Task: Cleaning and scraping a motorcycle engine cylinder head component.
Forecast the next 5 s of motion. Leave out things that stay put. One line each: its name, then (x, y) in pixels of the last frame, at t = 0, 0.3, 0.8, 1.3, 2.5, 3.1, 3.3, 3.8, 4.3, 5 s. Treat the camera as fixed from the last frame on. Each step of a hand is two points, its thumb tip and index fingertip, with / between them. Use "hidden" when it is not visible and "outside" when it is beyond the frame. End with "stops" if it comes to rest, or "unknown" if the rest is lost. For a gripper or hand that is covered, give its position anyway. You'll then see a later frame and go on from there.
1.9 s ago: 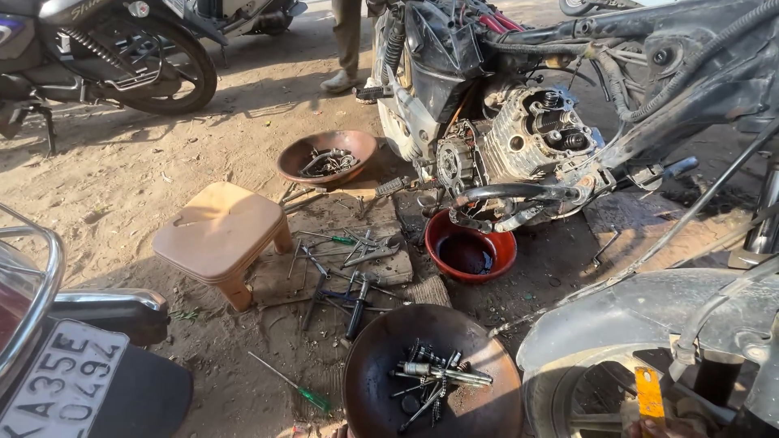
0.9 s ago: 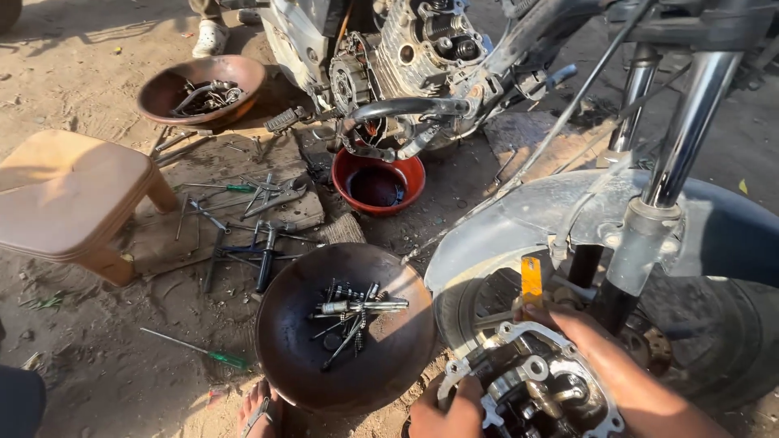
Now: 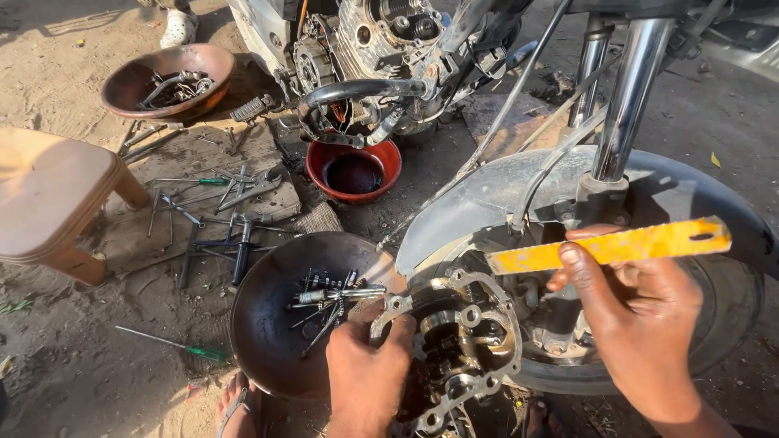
yellow hacksaw blade: (611, 248) (580, 275) (569, 274) (559, 271) (558, 268) (534, 276) (556, 265) (543, 268) (556, 245) (570, 237)
metal cylinder head cover: (450, 350) (450, 353) (445, 350) (437, 334) (428, 312) (429, 306) (433, 301) (432, 293) (435, 298) (442, 294)
left hand: (409, 313)/(387, 301) (415, 311)/(396, 300) (417, 319)/(399, 304) (420, 320)/(401, 292) (424, 300)/(403, 273) (425, 301)/(403, 272) (431, 299)/(406, 271) (429, 296)/(411, 275) (431, 301)/(412, 268) (428, 291)/(410, 258)
right hand: (569, 255)/(572, 235) (547, 276)/(546, 260) (537, 279)/(536, 262) (527, 282)/(522, 279) (503, 284)/(500, 294) (492, 288)/(495, 293) (495, 280)/(490, 280) (495, 294)/(489, 280) (482, 276)/(488, 282) (486, 278)/(487, 261)

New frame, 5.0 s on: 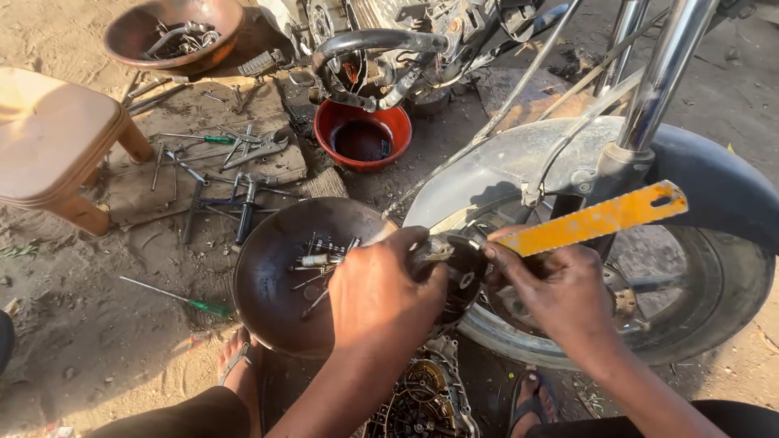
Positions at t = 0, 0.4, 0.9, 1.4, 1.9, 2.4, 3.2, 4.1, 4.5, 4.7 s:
yellow hacksaw blade: (589, 223) (589, 286) (584, 280) (628, 262) (608, 237) (595, 251) (586, 251) (590, 256) (584, 264) (573, 278)
metal cylinder head cover: (453, 275) (453, 274) (454, 272) (447, 280) (437, 279) (442, 277) (444, 277) (446, 278) stops
left hand: (439, 271)/(422, 236) (445, 272)/(428, 239) (447, 275)/(429, 238) (435, 275)/(421, 240) (420, 269)/(406, 235) (424, 266)/(409, 235) (432, 271)/(417, 242) (435, 273)/(419, 241) (440, 273)/(424, 242) (442, 275)/(424, 244)
right hand: (497, 261)/(499, 244) (488, 263)/(498, 251) (482, 262)/(494, 253) (515, 244)/(520, 240) (517, 263)/(507, 255) (511, 263)/(502, 260) (497, 257)/(493, 253) (498, 259)/(496, 251) (487, 257)/(491, 250) (485, 258)/(493, 246)

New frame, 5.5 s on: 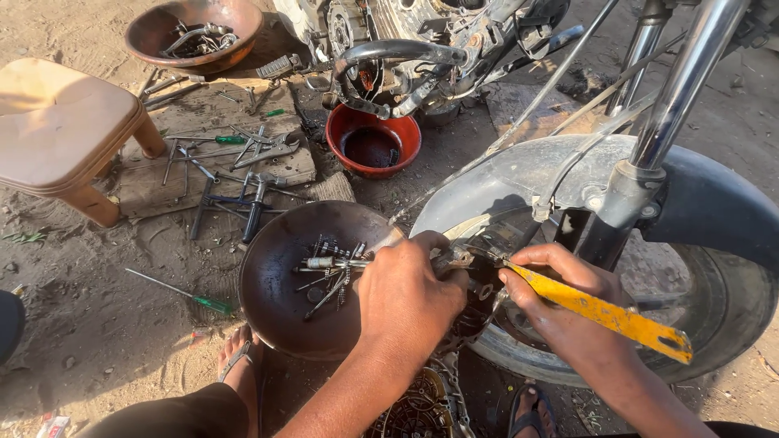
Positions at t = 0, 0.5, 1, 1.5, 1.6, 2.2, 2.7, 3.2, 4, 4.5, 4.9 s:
yellow hacksaw blade: (596, 309) (588, 313) (593, 315) (579, 312) (573, 315) (558, 336) (596, 323) (599, 294) (596, 291) (604, 292) (595, 295)
right hand: (508, 274)/(519, 259) (512, 276)/(517, 264) (515, 273)/(522, 259) (509, 276)/(514, 258) (510, 277)/(511, 255) (505, 281)/(500, 261) (519, 265)/(517, 255) (504, 272)/(509, 261) (503, 273)/(501, 266) (509, 268)/(519, 258) (505, 272)/(506, 269)

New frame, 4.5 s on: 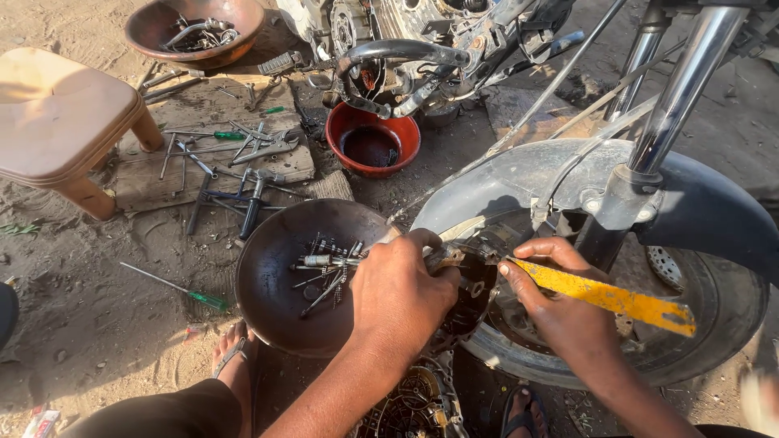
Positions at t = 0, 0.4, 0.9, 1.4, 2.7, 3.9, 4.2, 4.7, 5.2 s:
yellow hacksaw blade: (601, 294) (592, 297) (584, 299) (576, 270) (568, 265) (586, 268) (572, 278) (558, 280) (531, 293)
metal cylinder head cover: (463, 285) (462, 284) (463, 284) (468, 264) (462, 264) (465, 271) stops
left hand: (452, 278)/(436, 249) (451, 279)/(436, 248) (455, 279)/(437, 248) (460, 260)/(444, 236) (452, 252)/(435, 225) (456, 255)/(444, 230) (462, 258)/(447, 233) (457, 256)/(444, 237) (454, 251)/(443, 235)
right hand: (508, 268)/(518, 259) (504, 273)/(505, 270) (499, 272)/(504, 262) (494, 244)/(499, 241) (488, 244)/(494, 234) (488, 250)/(492, 240) (477, 261)/(478, 249) (469, 261)/(473, 253) (467, 252)/(472, 239)

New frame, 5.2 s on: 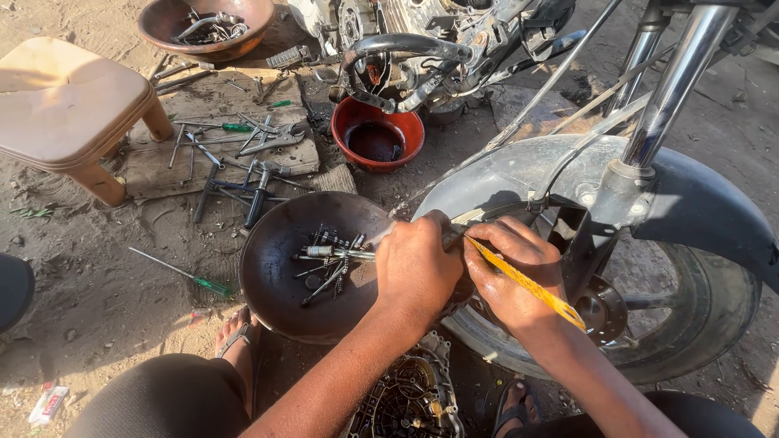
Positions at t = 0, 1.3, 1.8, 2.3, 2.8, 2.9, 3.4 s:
yellow hacksaw blade: (526, 283) (554, 259) (556, 258) (565, 257) (545, 259) (537, 267) (508, 288)
right hand: (467, 245)/(472, 233) (468, 247)/(470, 241) (472, 251)/(478, 237) (484, 256)/(480, 247) (471, 260)/(473, 257) (467, 260)/(471, 254) (464, 266)/(469, 258)

